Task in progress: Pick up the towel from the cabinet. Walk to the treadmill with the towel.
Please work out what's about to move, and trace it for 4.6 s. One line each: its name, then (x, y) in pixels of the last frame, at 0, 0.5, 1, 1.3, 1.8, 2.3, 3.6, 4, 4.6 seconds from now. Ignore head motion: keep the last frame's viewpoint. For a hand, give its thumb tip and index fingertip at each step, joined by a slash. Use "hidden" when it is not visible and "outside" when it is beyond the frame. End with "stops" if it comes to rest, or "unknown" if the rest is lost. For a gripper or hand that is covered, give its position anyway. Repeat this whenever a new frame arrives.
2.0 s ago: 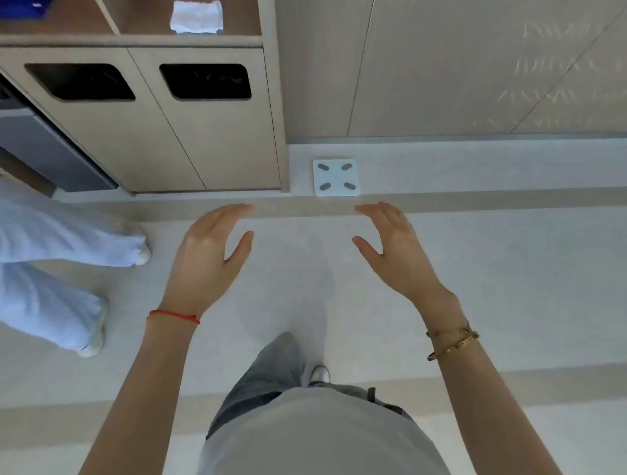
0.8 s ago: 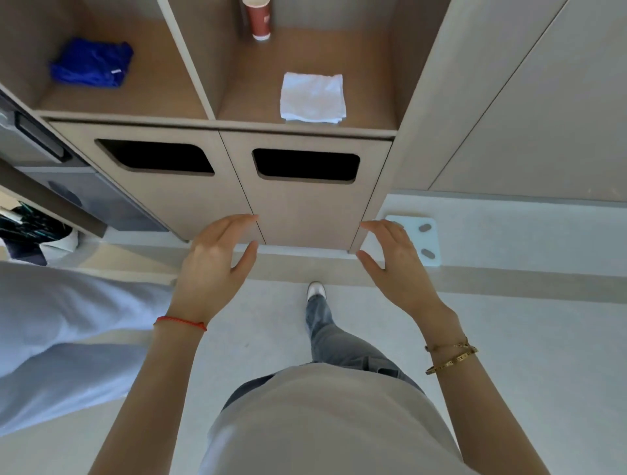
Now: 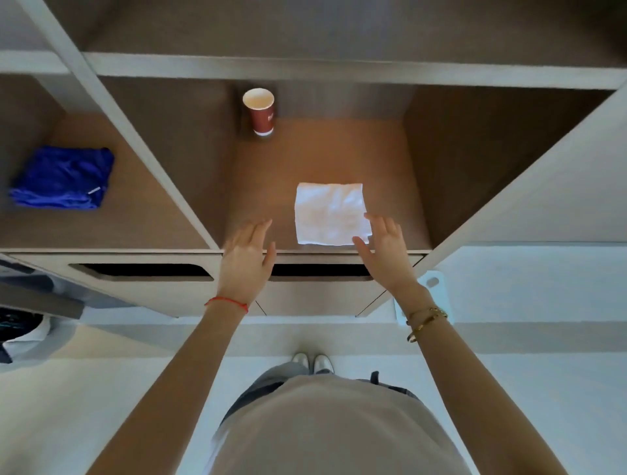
white folded towel: (331, 214) (331, 214) (331, 224) (346, 240) (419, 328) outside hidden hidden hidden
left hand: (268, 245)/(266, 223) (280, 244)/(277, 228) (279, 246)/(278, 231) (286, 251)/(288, 239) (347, 292)/(358, 278) (531, 461)/(552, 452) unknown
right hand: (356, 236)/(366, 216) (334, 225)/(362, 200) (351, 232)/(360, 220) (364, 246)/(373, 235) (439, 346)/(452, 329) outside unknown

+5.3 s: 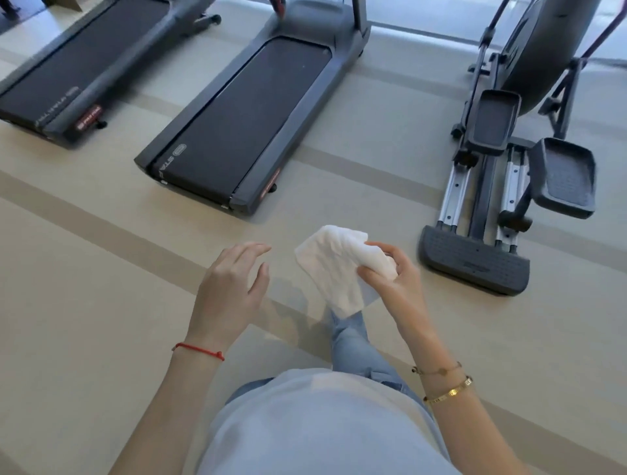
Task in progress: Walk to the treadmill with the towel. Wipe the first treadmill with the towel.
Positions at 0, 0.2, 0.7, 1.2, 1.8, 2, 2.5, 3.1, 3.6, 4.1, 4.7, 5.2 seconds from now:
white folded towel: (342, 266) (358, 182) (386, 65) outside outside outside outside outside outside outside outside outside
left hand: (260, 268)/(265, 249) (292, 182)/(295, 169) (328, 69)/(330, 64) outside outside outside outside outside outside outside outside outside
right hand: (360, 271)/(366, 247) (374, 185)/(380, 164) (399, 66)/(403, 47) outside outside outside outside outside outside outside outside outside

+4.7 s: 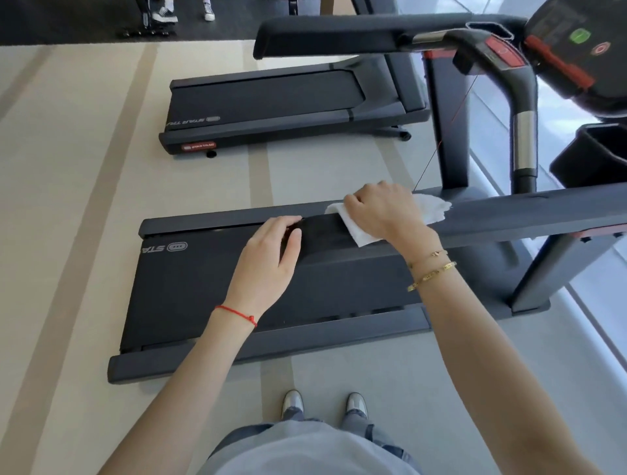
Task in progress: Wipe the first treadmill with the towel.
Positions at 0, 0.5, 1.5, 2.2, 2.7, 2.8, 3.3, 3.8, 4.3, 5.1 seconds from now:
white folded towel: (390, 214) (406, 219) (468, 212) (446, 209) (431, 212) (394, 215) (369, 223) (379, 220) (412, 218) (477, 209)
left hand: (294, 231)/(299, 219) (295, 234)/(299, 222) (355, 200)/(350, 228) (353, 197)/(344, 218) (313, 214)/(318, 210) (304, 224)/(302, 212) (281, 249)/(287, 222) (296, 230)/(301, 216) (342, 204)/(339, 219) (344, 201)/(345, 219)
right hand: (360, 194)/(371, 213) (381, 197)/(383, 218) (437, 196)/(441, 215) (419, 207)/(431, 215) (405, 193)/(408, 217) (366, 201)/(370, 221) (337, 204)/(345, 226) (347, 200)/(363, 220) (389, 201)/(393, 223) (454, 191)/(461, 212)

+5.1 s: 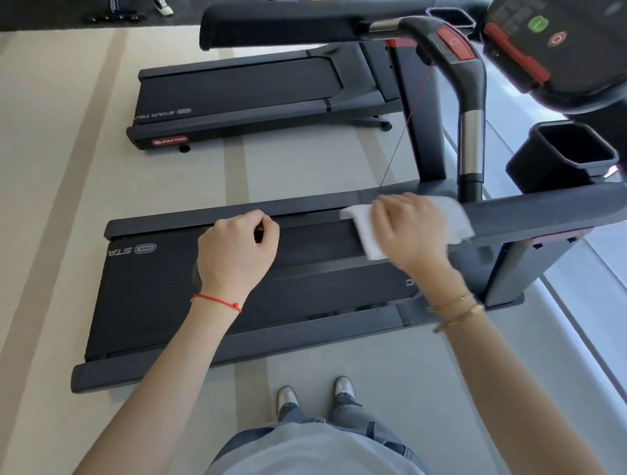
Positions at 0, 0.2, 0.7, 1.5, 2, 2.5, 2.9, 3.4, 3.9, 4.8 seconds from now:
white folded towel: (409, 224) (422, 224) (402, 229) (405, 230) (564, 207) (552, 210) (585, 197) (564, 204) (544, 211) (556, 210)
left hand: (263, 218)/(266, 237) (263, 218)/(265, 239) (264, 219)/(262, 244) (314, 215)/(308, 239) (458, 196)/(453, 219) (460, 197)/(459, 226) (456, 196)/(452, 224) (462, 194)/(459, 223) (452, 197)/(447, 224) (453, 196)/(445, 226)
right hand: (386, 204)/(393, 227) (401, 208)/(393, 224) (384, 211)/(377, 228) (380, 227)/(379, 212) (554, 195)/(535, 192) (535, 201)/(521, 197) (559, 188)/(564, 204) (538, 191)/(527, 208) (515, 202)/(505, 207) (535, 215)/(528, 193)

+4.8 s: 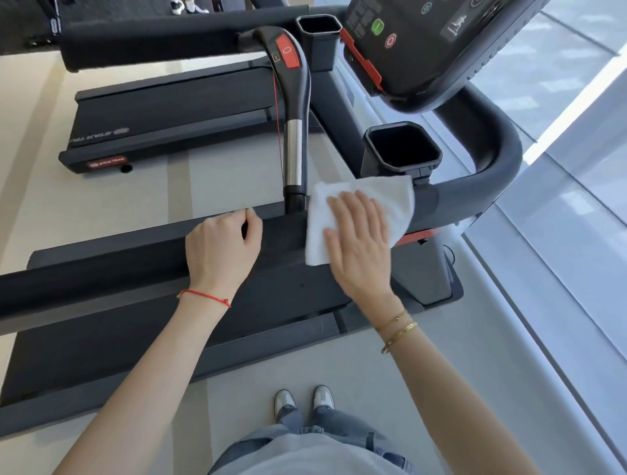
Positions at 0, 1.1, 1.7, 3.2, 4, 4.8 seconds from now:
white folded towel: (359, 215) (490, 183) (464, 196) (277, 247) (347, 229) (429, 208)
left hand: (245, 211)/(239, 244) (325, 195)/(328, 226) (324, 196)/(321, 225) (200, 225)/(195, 253) (203, 223)/(201, 252) (344, 180)/(337, 209)
right hand: (333, 223)/(336, 199) (480, 172)/(465, 175) (444, 191)/(445, 175) (252, 219)/(261, 218) (337, 200)/(333, 203) (429, 183)/(413, 178)

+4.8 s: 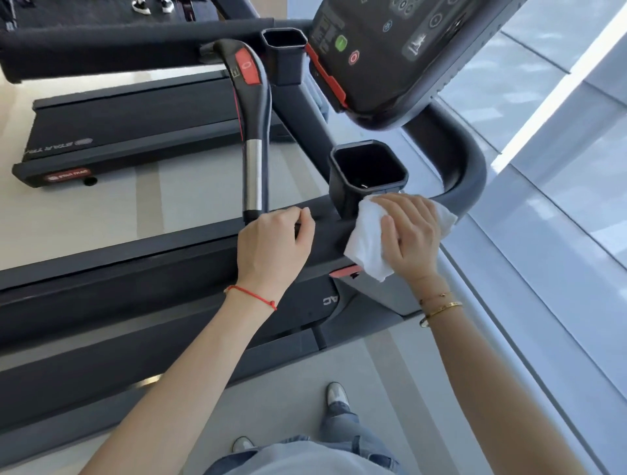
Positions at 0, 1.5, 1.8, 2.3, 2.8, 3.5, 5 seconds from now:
white folded towel: (394, 233) (443, 202) (446, 175) (403, 185) (395, 180) (386, 175) (383, 175)
left hand: (303, 207)/(297, 237) (325, 169)/(320, 181) (333, 145)/(326, 143) (327, 148)/(335, 150) (327, 150)/(333, 145) (329, 156)/(326, 140) (332, 154)/(335, 144)
right hand: (392, 208)/(378, 201) (451, 178)/(451, 199) (461, 144)/(465, 165) (391, 151)/(385, 176) (383, 155)/(399, 167) (380, 148)/(381, 152) (376, 159)/(373, 131)

